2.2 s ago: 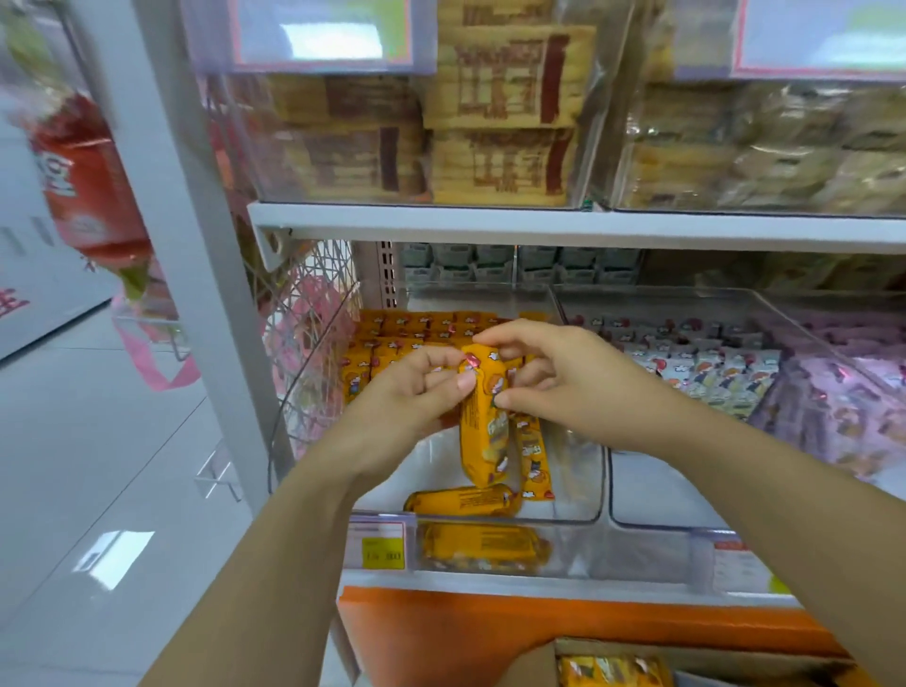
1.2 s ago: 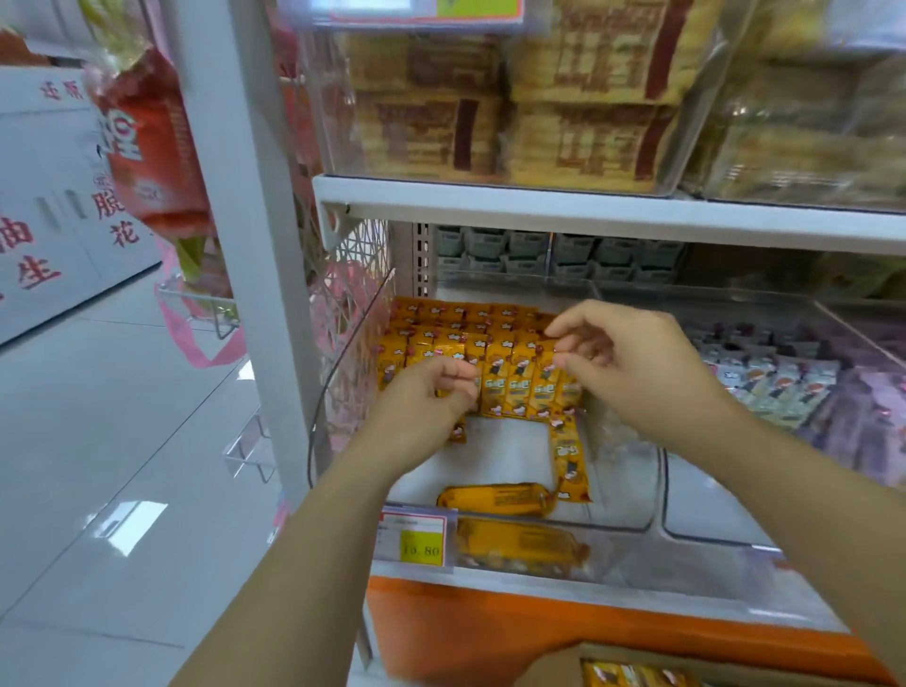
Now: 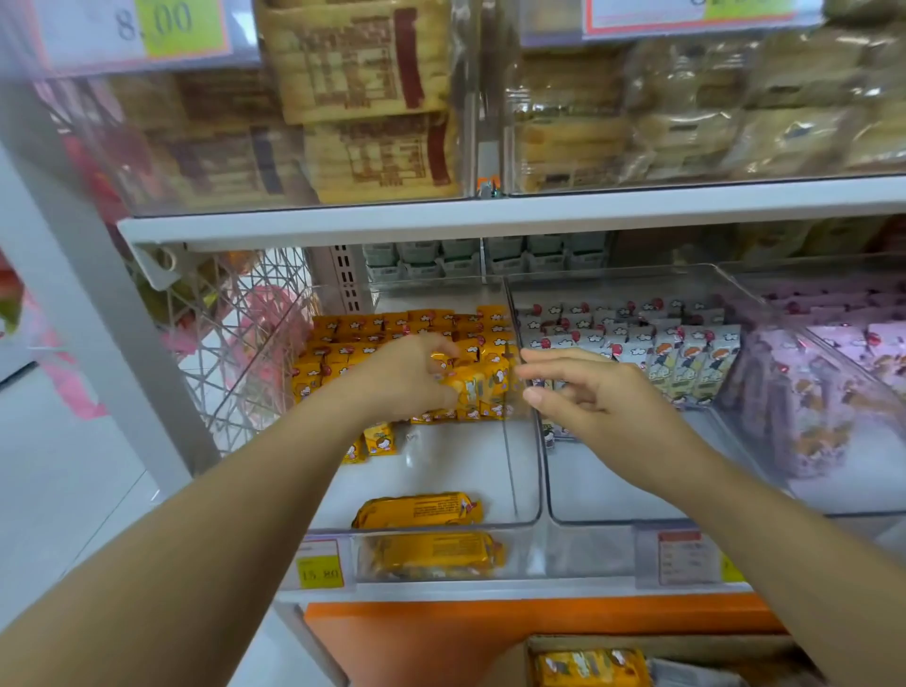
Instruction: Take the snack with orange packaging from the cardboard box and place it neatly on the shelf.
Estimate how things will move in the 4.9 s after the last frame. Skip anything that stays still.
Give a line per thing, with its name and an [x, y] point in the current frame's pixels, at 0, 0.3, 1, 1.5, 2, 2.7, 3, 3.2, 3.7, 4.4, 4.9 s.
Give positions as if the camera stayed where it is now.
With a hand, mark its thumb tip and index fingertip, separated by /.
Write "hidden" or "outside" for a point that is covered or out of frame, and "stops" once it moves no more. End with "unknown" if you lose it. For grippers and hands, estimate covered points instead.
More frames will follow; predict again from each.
orange snack packet: [474, 380] [451, 364] [495, 400] [486, 399] stops
orange snack packet: [418, 511] [418, 511] [418, 511] [431, 510] [433, 433] [460, 397] [452, 400] stops
orange snack packet: [436, 552] [436, 552] [436, 552] [436, 552] [436, 552] [436, 552] [436, 552] [436, 552] [442, 523] [431, 404] [427, 388]
left hand: [460, 395]/[465, 349] [458, 355]/[451, 325] [497, 375]/[491, 342] [435, 522]/[444, 499] [433, 411]/[430, 378] [456, 394]/[441, 370] [444, 482]/[449, 462] [436, 552]/[442, 524] [460, 518]/[448, 536] [421, 391]/[412, 393] [423, 388]/[409, 355]

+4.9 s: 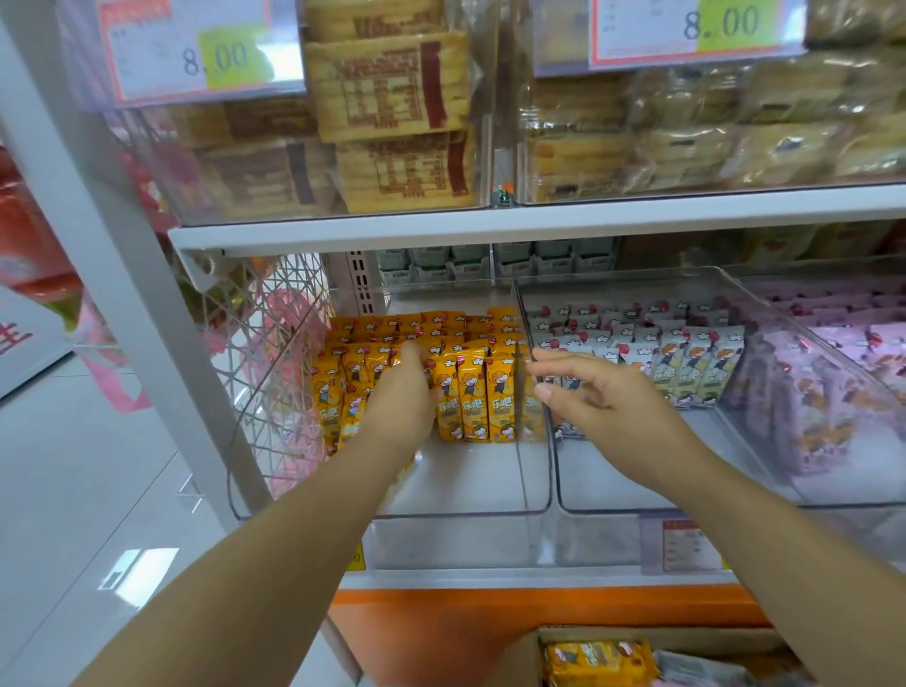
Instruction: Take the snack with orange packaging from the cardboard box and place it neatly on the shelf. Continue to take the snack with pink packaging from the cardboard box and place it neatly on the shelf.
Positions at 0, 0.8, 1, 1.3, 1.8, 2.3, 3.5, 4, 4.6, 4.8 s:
orange snack packet: hidden [402, 483] [395, 487] [354, 443] [305, 423] [310, 412] [327, 428] stops
orange snack packet: [351, 418] [351, 418] [351, 418] [351, 418] [351, 418] [393, 479] [363, 411] [371, 408] [376, 388] [376, 388]
left hand: [436, 386]/[422, 355] [315, 424]/[315, 393] [302, 426]/[302, 393] [327, 425]/[320, 363] [308, 422]/[293, 368] [314, 418]/[297, 365] [297, 432]/[311, 391] [284, 423]/[290, 394] [376, 443]/[387, 421] [520, 568]/[543, 564]
right hand: [536, 388]/[519, 367] [398, 481]/[371, 465] [389, 497]/[372, 488] [350, 433]/[335, 428] [367, 445]/[347, 450] [386, 472]/[376, 419] [330, 407]/[336, 374] [351, 392]/[355, 345] [406, 429]/[402, 414] [556, 558]/[549, 547]

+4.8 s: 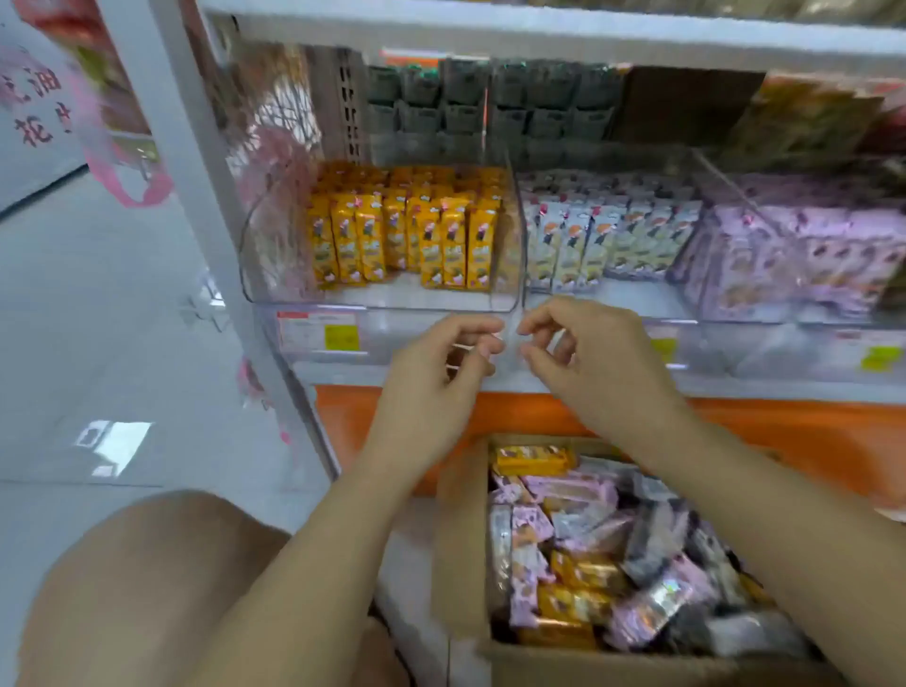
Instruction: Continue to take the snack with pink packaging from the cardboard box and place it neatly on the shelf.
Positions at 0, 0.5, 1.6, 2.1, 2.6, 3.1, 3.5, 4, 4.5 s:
pink snack packet: hidden hidden [604, 516] [612, 522] [617, 544] [701, 508] outside outside outside
pink snack packet: [658, 602] [676, 614] [685, 528] [697, 520] [690, 530] [784, 548] outside outside outside
pink snack packet: hidden hidden hidden hidden [593, 513] [653, 474] [876, 365] outside hidden
left hand: [493, 339]/[512, 327] [558, 542]/[562, 515] [599, 531]/[600, 477] [607, 533]/[603, 488] [596, 544]/[605, 484] [684, 528]/[676, 447] outside outside outside/[891, 271]
right hand: [520, 343]/[516, 334] [697, 581]/[680, 533] [693, 547]/[694, 499] [700, 531]/[704, 508] [672, 549]/[675, 519] [736, 547]/[733, 506] outside outside outside

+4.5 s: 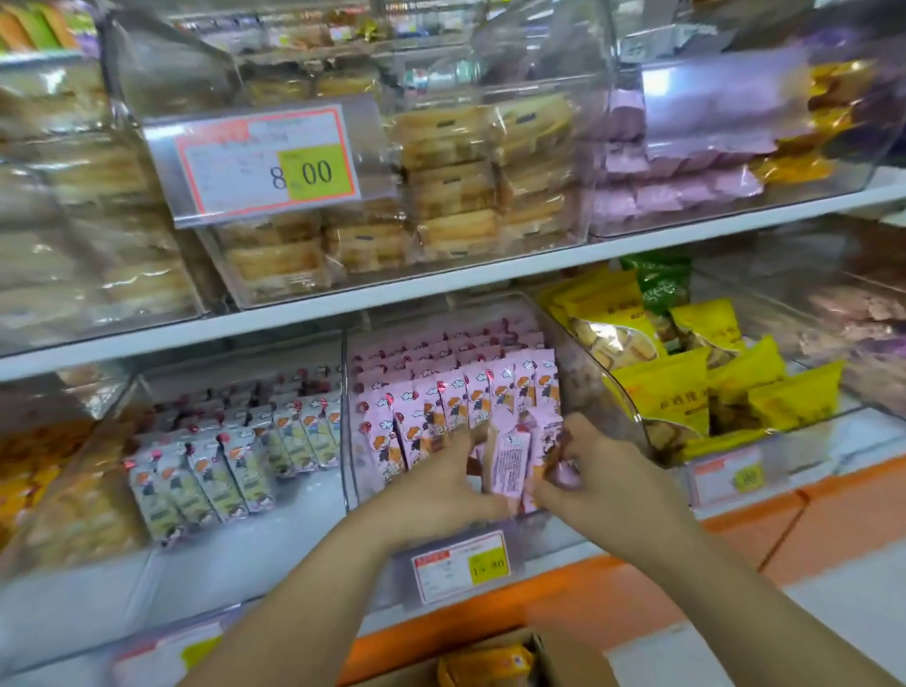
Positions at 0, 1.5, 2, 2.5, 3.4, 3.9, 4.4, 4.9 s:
pink snack packet: [507, 465] [471, 406] [448, 421] [439, 444] [453, 453] stops
pink snack packet: [544, 446] [507, 404] [477, 416] [464, 426] hidden hidden [474, 433] [474, 433]
pink snack packet: hidden [501, 482] [501, 482] [501, 482] [511, 429] [458, 472] [441, 397] [508, 385]
pink snack packet: hidden [545, 494] [545, 494] [545, 494] [545, 494] [536, 498] [543, 426] [625, 419]
left hand: [535, 505]/[502, 425] [491, 408]/[482, 385] [468, 418]/[448, 368] [446, 416]/[436, 399] [496, 413]/[515, 380] [471, 434]/[467, 423] [455, 382]/[448, 363] [479, 392]/[486, 382]
right hand: [524, 472]/[549, 437] [505, 421]/[509, 400] [472, 402]/[471, 388] [466, 414]/[469, 385] [511, 432]/[495, 429] [547, 480]/[518, 470] [542, 415]/[552, 433] [632, 392]/[620, 390]

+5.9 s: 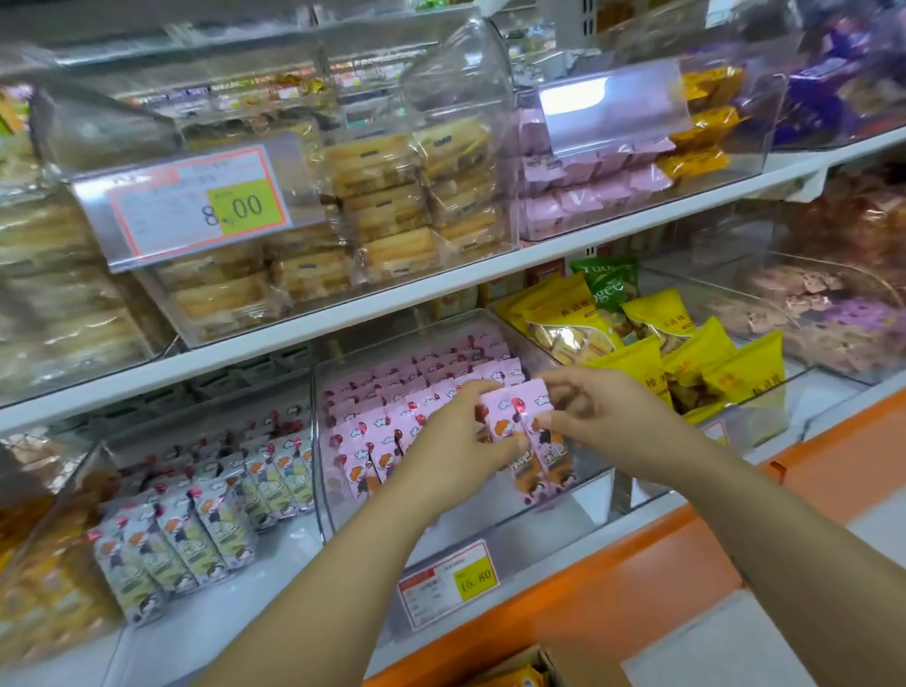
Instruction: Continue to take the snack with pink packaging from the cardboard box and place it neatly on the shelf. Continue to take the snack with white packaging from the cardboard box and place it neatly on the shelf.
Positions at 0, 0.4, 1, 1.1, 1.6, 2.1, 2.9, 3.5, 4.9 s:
pink snack packet: [512, 446] [513, 432] [513, 432] [514, 428] [506, 426] stops
pink snack packet: [545, 436] [535, 420] stops
left hand: [532, 431]/[513, 387] [532, 406]/[504, 383] [504, 416]/[510, 358] [505, 413]/[505, 364] outside/[372, 674] outside outside outside outside
right hand: [532, 413]/[522, 387] [569, 380]/[565, 358] [579, 404]/[568, 368] [570, 430]/[558, 398] [477, 680]/[457, 646] outside outside outside outside

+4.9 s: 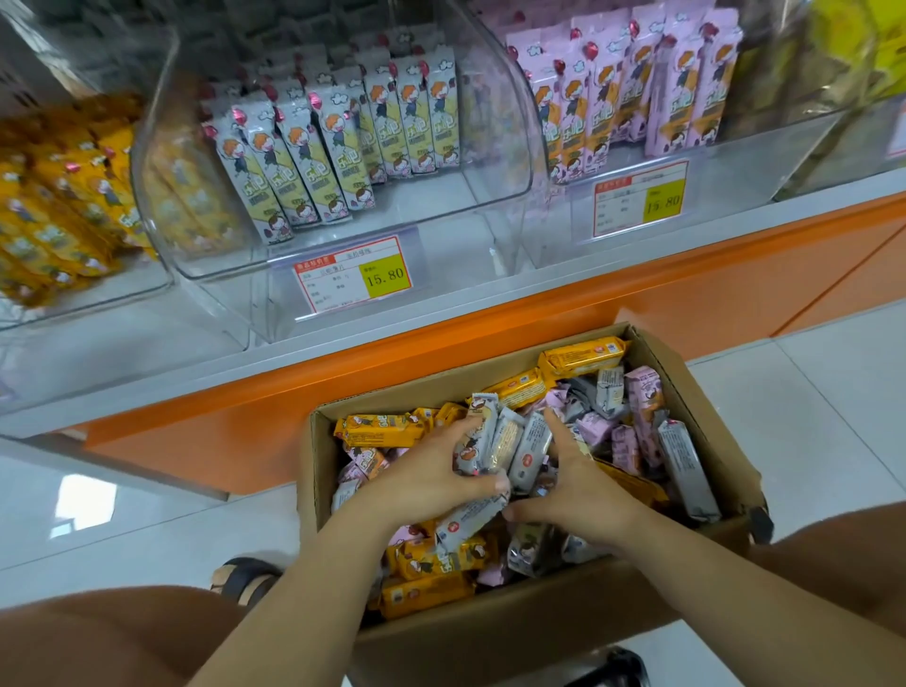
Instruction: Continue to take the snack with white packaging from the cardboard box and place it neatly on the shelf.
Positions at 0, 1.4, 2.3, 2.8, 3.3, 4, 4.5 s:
bunch of white snack packets: [495, 460] [466, 451] [273, 189] [296, 103] [357, 185] [383, 195] [383, 195]
white snack packet: hidden hidden hidden hidden hidden [287, 132] [365, 114]
white snack packet: hidden hidden hidden hidden hidden outside [406, 112]
left hand: [510, 478]/[486, 407] [467, 474]/[451, 406] [296, 292]/[210, 30] [321, 132]/[273, 18] [350, 232]/[357, 181] [283, 109]/[259, 46] [360, 98]/[360, 60]
right hand: [503, 512]/[540, 401] [486, 482]/[480, 385] [340, 313]/outside [350, 173]/outside [356, 220]/[322, 135] outside [395, 80]/[375, 37]

